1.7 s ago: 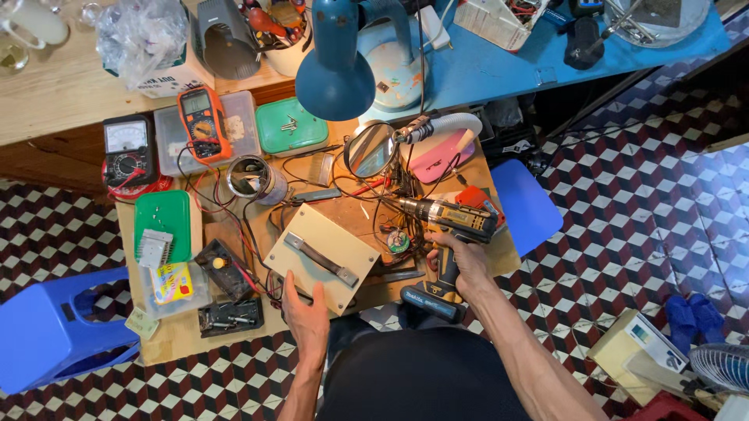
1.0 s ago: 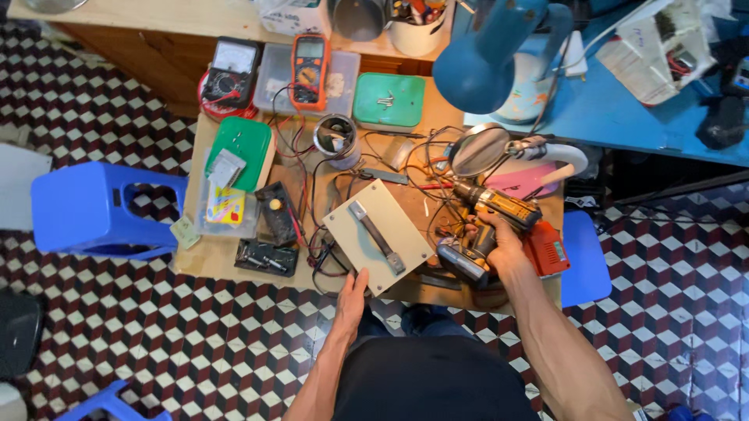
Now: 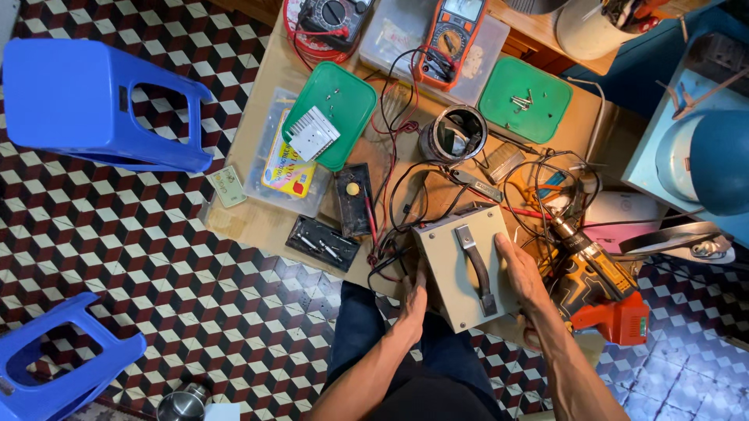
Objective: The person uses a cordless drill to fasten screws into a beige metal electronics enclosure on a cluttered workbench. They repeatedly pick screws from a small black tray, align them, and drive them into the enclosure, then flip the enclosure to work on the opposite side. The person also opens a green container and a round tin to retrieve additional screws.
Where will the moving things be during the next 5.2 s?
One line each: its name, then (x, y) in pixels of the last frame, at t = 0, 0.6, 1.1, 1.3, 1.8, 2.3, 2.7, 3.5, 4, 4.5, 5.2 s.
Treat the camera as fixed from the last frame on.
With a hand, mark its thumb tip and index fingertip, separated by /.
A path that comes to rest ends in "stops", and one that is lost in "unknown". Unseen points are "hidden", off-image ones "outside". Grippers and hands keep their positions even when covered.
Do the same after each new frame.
left hand: (419, 265)/(416, 267) (441, 268)/(433, 264) (460, 260)/(444, 252) (454, 259)/(443, 247) (467, 265)/(452, 248) (406, 282)/(401, 266) (302, 246)/(303, 240) (317, 246)/(316, 241) (387, 282)/(395, 269) (442, 309)/(440, 296) (455, 308)/(450, 303)
right hand: (503, 238)/(495, 241) (517, 231)/(499, 243) (503, 236)/(480, 231) (494, 236)/(471, 234) (518, 247)/(490, 240) (514, 295)/(510, 274) (473, 325)/(497, 312) (373, 355)/(386, 341) (567, 369)/(561, 363) (559, 309)/(553, 312) (573, 302)/(571, 305)

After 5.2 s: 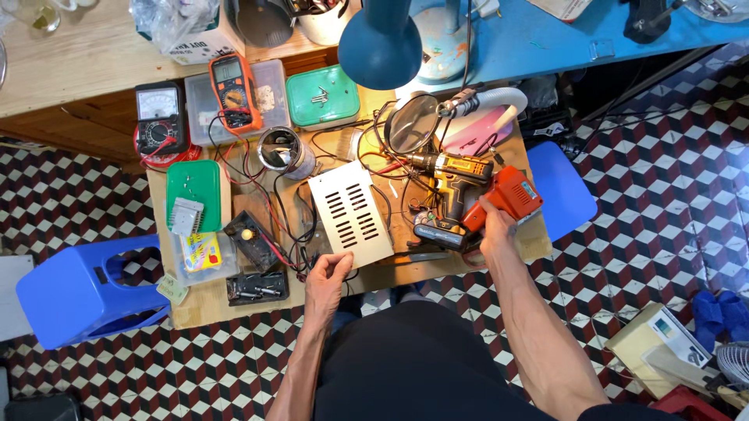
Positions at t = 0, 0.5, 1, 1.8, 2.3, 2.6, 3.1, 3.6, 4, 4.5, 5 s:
yellow and black cordless drill: (459, 178) (465, 177) (472, 191) (400, 344) (370, 372) (359, 393) (358, 380) (358, 361) (344, 306) (333, 299) (339, 299)
small metal screw: hidden hidden hidden (322, 228) (311, 247) (322, 268) (332, 270) (333, 267) (325, 252) stops
left hand: (346, 258)/(348, 258) (349, 257)/(351, 259) (350, 261)/(350, 262) (312, 224)/(326, 225) (308, 238)/(324, 244) (323, 260)/(334, 270) (330, 272)/(343, 277) (330, 270)/(344, 274) (315, 265)/(329, 265) (327, 270)/(333, 256) (328, 272)/(332, 260)
right hand: (481, 198)/(487, 201) (450, 196)/(465, 191) (447, 214)/(453, 211) (368, 353)/(376, 342) (336, 371)/(347, 367) (327, 394)/(345, 378) (331, 386)/(346, 371) (328, 369)/(346, 355) (319, 329)/(342, 311) (310, 324)/(336, 317) (318, 328)/(343, 320)

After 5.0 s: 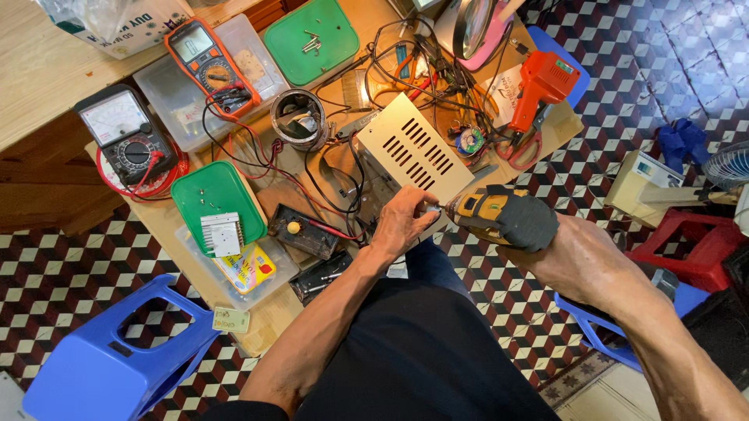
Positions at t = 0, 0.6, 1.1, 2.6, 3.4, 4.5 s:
yellow and black cordless drill: (507, 219) (497, 198) (487, 164) (447, 277) (400, 286) (446, 238)
left hand: (436, 215)/(434, 203) (430, 214)/(427, 201) (428, 206)/(423, 197) (305, 299)/(304, 299) (302, 287)/(298, 282) (313, 277)/(305, 280)
right hand: (505, 254)/(517, 237) (519, 236)/(516, 214) (478, 196)/(455, 176) (449, 314)/(441, 289) (403, 319)/(398, 300) (429, 271)/(429, 269)

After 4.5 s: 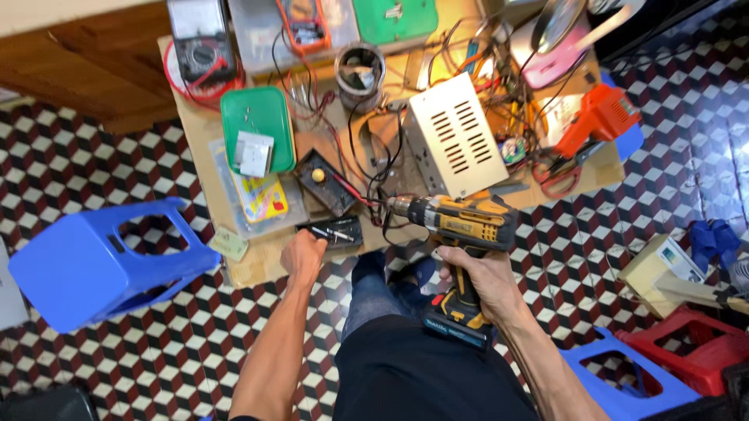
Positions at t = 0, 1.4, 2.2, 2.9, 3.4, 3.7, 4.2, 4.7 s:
yellow and black cordless drill: (468, 227) (498, 192) (492, 96) (487, 89) (484, 86) (485, 79) (516, 98) (510, 110)
small metal screw: hidden (426, 128) (430, 107) (426, 109) (430, 100) (431, 103) hidden hidden
left hand: (323, 239)/(314, 240) (416, 120)/(417, 120) (410, 115)/(429, 104) (421, 110)/(426, 104) (425, 104)/(427, 99) (425, 109)/(425, 107) stops
right hand: (442, 250)/(442, 251) (458, 199)/(465, 192) (468, 134)/(493, 127) (466, 128)/(486, 139) (466, 127)/(485, 140) (464, 119)/(485, 121) (483, 127)/(505, 122) (480, 143)/(491, 142)

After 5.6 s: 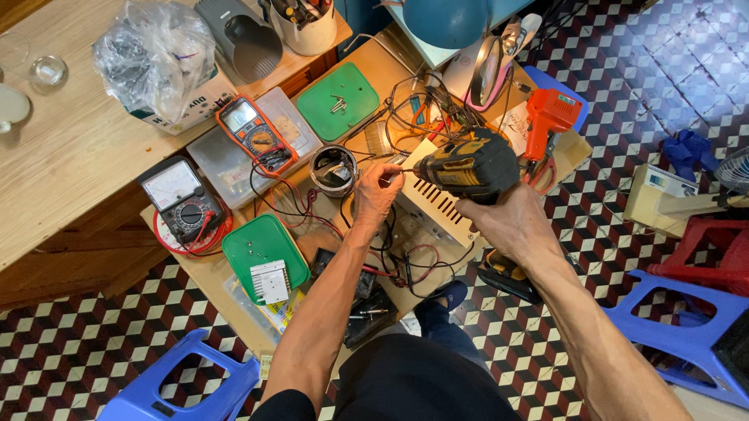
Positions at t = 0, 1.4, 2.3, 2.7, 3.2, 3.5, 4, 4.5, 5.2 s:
yellow and black cordless drill: (472, 166) (458, 155) (434, 148) (436, 145) (434, 144) (432, 142) (426, 137) (418, 143) (436, 256)
small metal screw: (401, 171) (396, 174) (392, 176) (390, 176) (391, 179) (389, 180) hidden hidden (338, 214)
left hand: (401, 174)/(399, 171) (402, 178)/(398, 174) (400, 178)/(398, 172) (399, 180)/(391, 161) (399, 184)/(391, 172) (398, 184)/(391, 171) (397, 182)/(390, 170) (396, 180)/(390, 169) (286, 293)/(289, 286)
right hand: (465, 209)/(475, 200) (459, 198)/(473, 183) (449, 189)/(465, 174) (451, 189)/(465, 168) (449, 184)/(461, 167) (443, 181)/(456, 161) (436, 178)/(447, 157) (443, 184)/(453, 166) (440, 293)/(422, 256)

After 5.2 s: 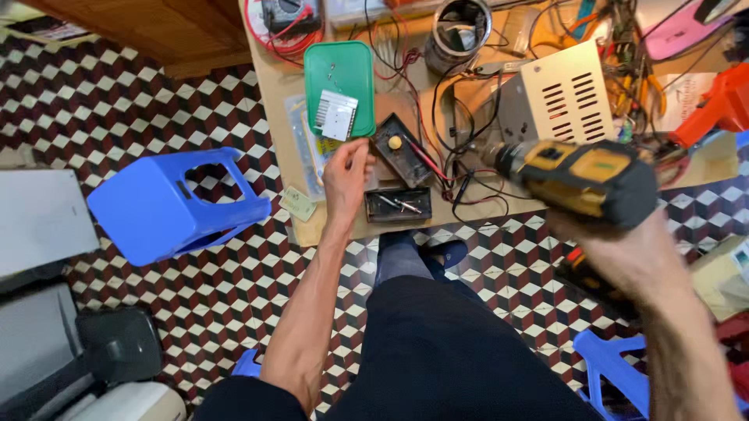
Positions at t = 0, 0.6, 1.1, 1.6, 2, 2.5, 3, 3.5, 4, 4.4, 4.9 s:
beige metal enclosure: (559, 103) (559, 103) (559, 103) (559, 103) (559, 103) (559, 103) (559, 103) (559, 103) (559, 103) (559, 103) (557, 125)
yellow and black cordless drill: (576, 181) (500, 260) (506, 270) (566, 269) (674, 310) outside outside outside outside outside outside
left hand: (363, 151)/(366, 146) (390, 208)/(385, 205) (389, 206)/(382, 211) (436, 234)/(441, 244) (474, 207)/(471, 201) (578, 125)/(563, 141) outside/(730, 148) (739, 137)/(716, 151) (722, 136)/(710, 128) (551, 111)/(538, 119) (507, 134)/(503, 140)
right hand: (552, 221)/(557, 175) (489, 291)/(489, 275) (493, 301)/(498, 285) (537, 294)/(541, 277) (620, 309)/(634, 297) outside outside outside/(731, 134) (715, 150)/(709, 153) (671, 139)/(648, 140) (600, 91)/(581, 101)

